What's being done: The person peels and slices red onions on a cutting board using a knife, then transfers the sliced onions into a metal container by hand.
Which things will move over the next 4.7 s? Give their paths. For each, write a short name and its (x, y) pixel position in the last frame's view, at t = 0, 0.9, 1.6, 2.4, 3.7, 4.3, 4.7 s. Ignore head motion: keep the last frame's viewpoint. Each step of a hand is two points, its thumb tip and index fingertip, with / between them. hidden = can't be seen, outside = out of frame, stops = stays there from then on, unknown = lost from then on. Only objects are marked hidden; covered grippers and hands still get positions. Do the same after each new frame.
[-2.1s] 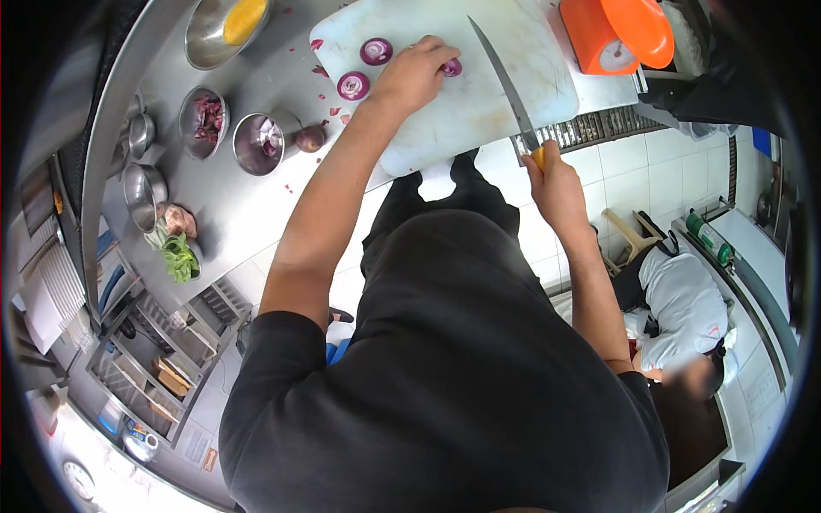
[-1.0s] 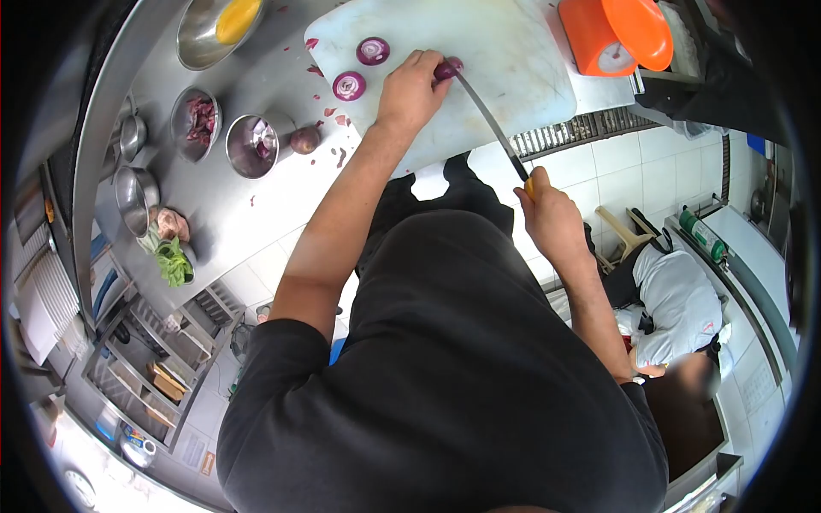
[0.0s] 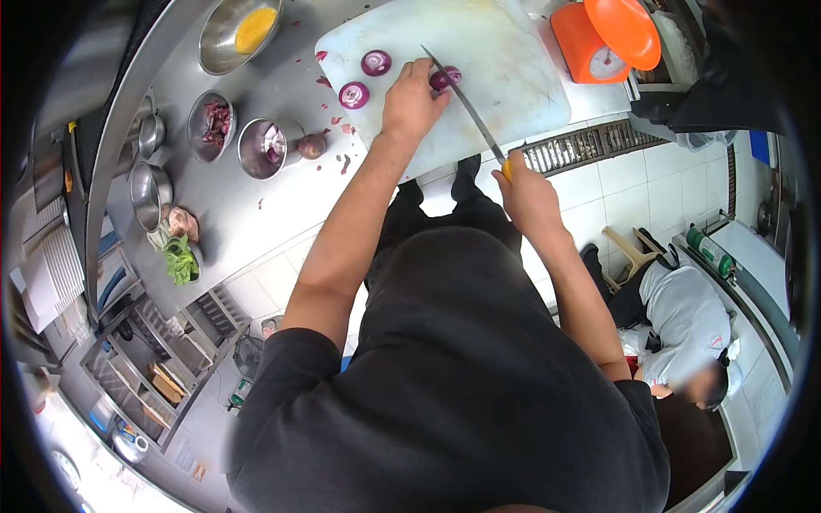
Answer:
yellow-handled knife: (476, 119) (506, 101) (491, 124) (472, 122) (491, 135) (481, 129) (509, 122)
thick red onion slice: (353, 95) (353, 95) (451, 90) (453, 89) (456, 89) stops
left hand: (448, 92)/(435, 71) (306, 124)/(277, 108) (455, 103)/(443, 77) (450, 101)/(441, 80) (455, 98)/(448, 78) (456, 99)/(449, 80) (444, 95)/(463, 75)
right hand: (496, 173)/(515, 170) (521, 158)/(539, 160) (507, 185)/(526, 186) (491, 181)/(508, 180) (510, 199)/(529, 198) (494, 183)/(511, 184) (515, 188)/(534, 188)

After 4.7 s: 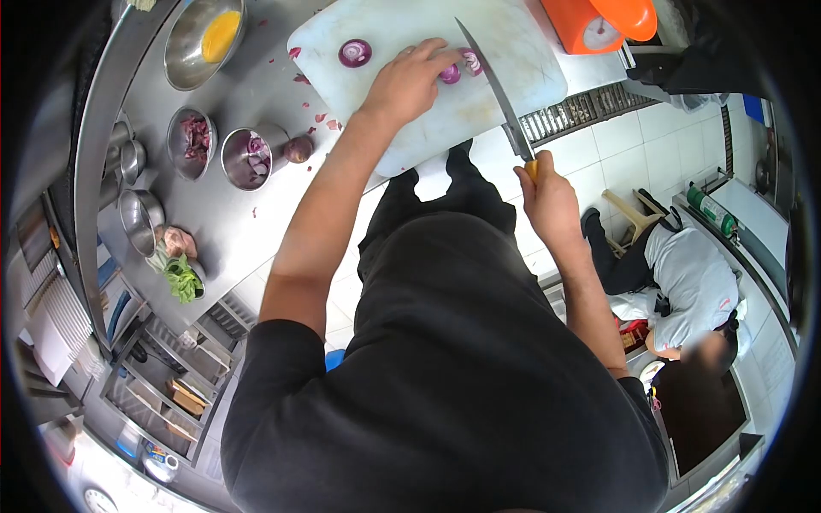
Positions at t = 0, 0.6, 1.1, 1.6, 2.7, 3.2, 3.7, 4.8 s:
yellow-handled knife: (504, 103) (492, 120) (483, 130) (473, 123) (498, 80) (518, 108) (497, 110) (478, 105)
thick red onion slice: (449, 73) (434, 74) (434, 75) (437, 73) (237, 155) hidden hidden hidden
red onion half slice: (472, 62) (472, 62) (472, 62) (472, 62) (472, 62) (476, 63) (450, 70) (452, 68)
left hand: (432, 79)/(451, 56) (431, 87)/(427, 65) (432, 85)/(425, 69) (431, 84)/(427, 69) (253, 150)/(228, 145) (482, 77)/(475, 47) (455, 82)/(444, 59) (453, 81)/(442, 61)
right hand: (517, 171)/(537, 170) (516, 179)/(532, 176) (508, 197)/(526, 195) (493, 179)/(512, 178) (521, 155)/(538, 148) (530, 169)/(547, 168) (516, 174)/(537, 174) (500, 164)/(516, 160)

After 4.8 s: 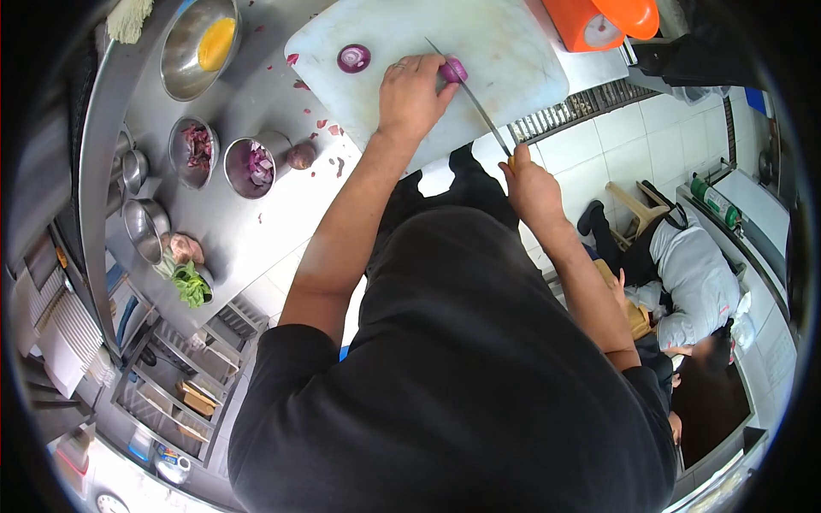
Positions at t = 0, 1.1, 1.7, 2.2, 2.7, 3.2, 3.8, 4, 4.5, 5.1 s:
yellow-handled knife: (478, 108) (501, 131) (497, 132) (497, 113) (517, 97) (449, 148) (477, 110) (450, 116) (448, 117) (434, 99)
thick red onion slice: (353, 58) (353, 58) (353, 58) (353, 58) (353, 58) (353, 58) (401, 79) (400, 80) (402, 79) (408, 76)
red onion half slice: (452, 71) (453, 72) (455, 71) (456, 71) (411, 82) hidden hidden hidden hidden hidden
left hand: (452, 85)/(441, 65) (452, 86)/(444, 67) (452, 84)/(443, 68) (460, 85)/(448, 61) (412, 93)/(397, 77) (287, 134)/(255, 127) (410, 97)/(387, 64) (409, 101)/(385, 74) (405, 95)/(385, 77) (412, 95)/(392, 72)
right hand: (502, 166)/(518, 163) (522, 195)/(540, 193) (517, 194)/(535, 191) (515, 182)/(534, 182) (533, 170)/(550, 166) (492, 198)/(512, 189) (503, 170)/(522, 169) (487, 176)/(509, 173) (490, 178)/(507, 170) (468, 148)/(487, 141)

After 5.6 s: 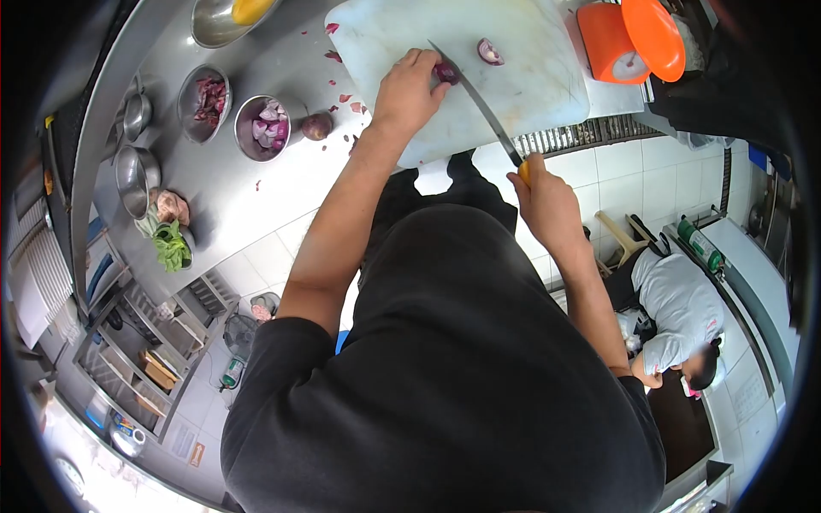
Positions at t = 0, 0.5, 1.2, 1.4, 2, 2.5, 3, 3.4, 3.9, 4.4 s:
yellow-handled knife: (488, 113) (486, 119) (481, 108) (496, 104) (496, 118) (489, 132) (469, 114) (491, 115) (535, 94) (525, 112)
thick red onion slice: (445, 73) (446, 72) (446, 72) (449, 73) (444, 73) (443, 73) (444, 72) (448, 73) (289, 100) hidden
left hand: (445, 86)/(437, 61) (446, 84)/(437, 63) (445, 86)/(438, 63) (436, 80)/(451, 58) (445, 87)/(433, 64) (442, 88)/(435, 67) (441, 86)/(433, 70) (452, 83)/(441, 60) (308, 99)/(284, 91) (471, 78)/(467, 48)
right hand: (512, 177)/(532, 175) (510, 182)/(527, 179) (499, 170)/(519, 170) (510, 171)/(530, 172) (515, 179)/(533, 180) (510, 194)/(528, 193) (490, 171)/(508, 170) (509, 183)/(529, 184) (542, 164)/(560, 167) (534, 173)/(551, 171)

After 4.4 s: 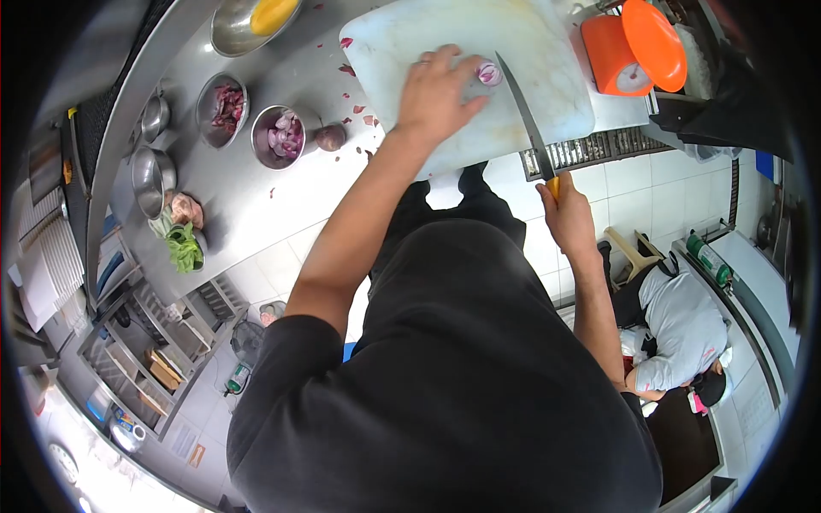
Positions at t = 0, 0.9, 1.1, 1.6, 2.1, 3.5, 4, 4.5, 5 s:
yellow-handled knife: (531, 126) (502, 131) (500, 125) (496, 127) (490, 117) (495, 128) (489, 128) (481, 118) (527, 102)
red onion half slice: (488, 73) (444, 73) (442, 72) (443, 73) (444, 72) (445, 74) (446, 73) (449, 75) (439, 73)
left hand: (478, 92)/(474, 64) (443, 86)/(443, 57) (449, 87)/(438, 63) (445, 85)/(434, 64) (446, 85)/(433, 65) (445, 86)/(435, 64) (446, 85)/(437, 71) (447, 90)/(433, 67) (447, 82)/(436, 64)
right hand: (540, 186)/(557, 184) (521, 189)/(540, 189) (520, 188)/(540, 188) (519, 184)/(538, 180) (518, 170)/(535, 165) (517, 187)/(537, 183) (512, 189)/(531, 186) (499, 170)/(518, 165) (540, 168)/(558, 168)

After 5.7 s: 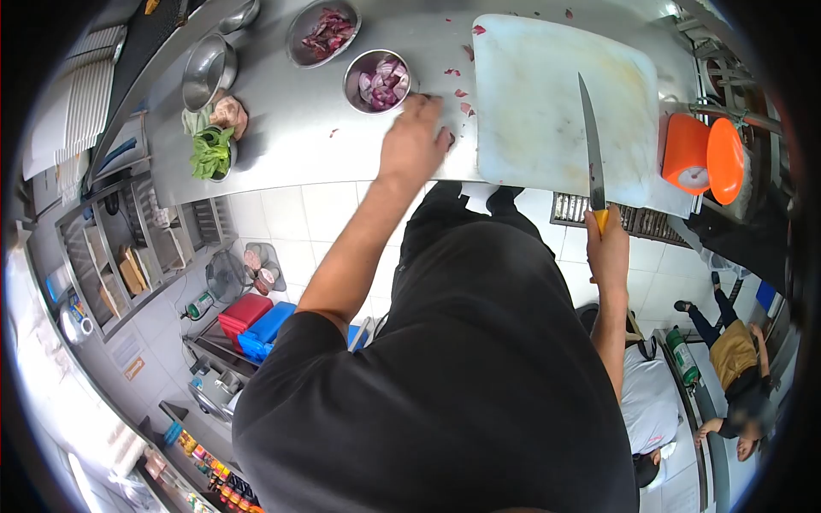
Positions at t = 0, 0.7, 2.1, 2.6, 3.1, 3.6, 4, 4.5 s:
yellow-handled knife: (594, 154) (589, 167) (552, 158) (538, 139) (536, 135) (541, 137) (545, 149) (544, 148)
whole unpeeled red onion: (425, 105) (478, 111) (508, 128) (512, 128) (502, 127) stops
left hand: (441, 129)/(439, 103) (500, 127)/(495, 99) (527, 144)/(529, 117) (533, 151)/(528, 114) (524, 146)/(523, 115) (527, 145)/(524, 113) (525, 148)/(523, 121) (526, 145)/(524, 120)
right hand: (588, 211)/(602, 220) (584, 221)/(596, 225) (564, 220)/(575, 220) (545, 191)/(555, 191) (544, 190)/(557, 189) (550, 190)/(563, 189) (559, 212)/(572, 213) (560, 210)/(570, 210)

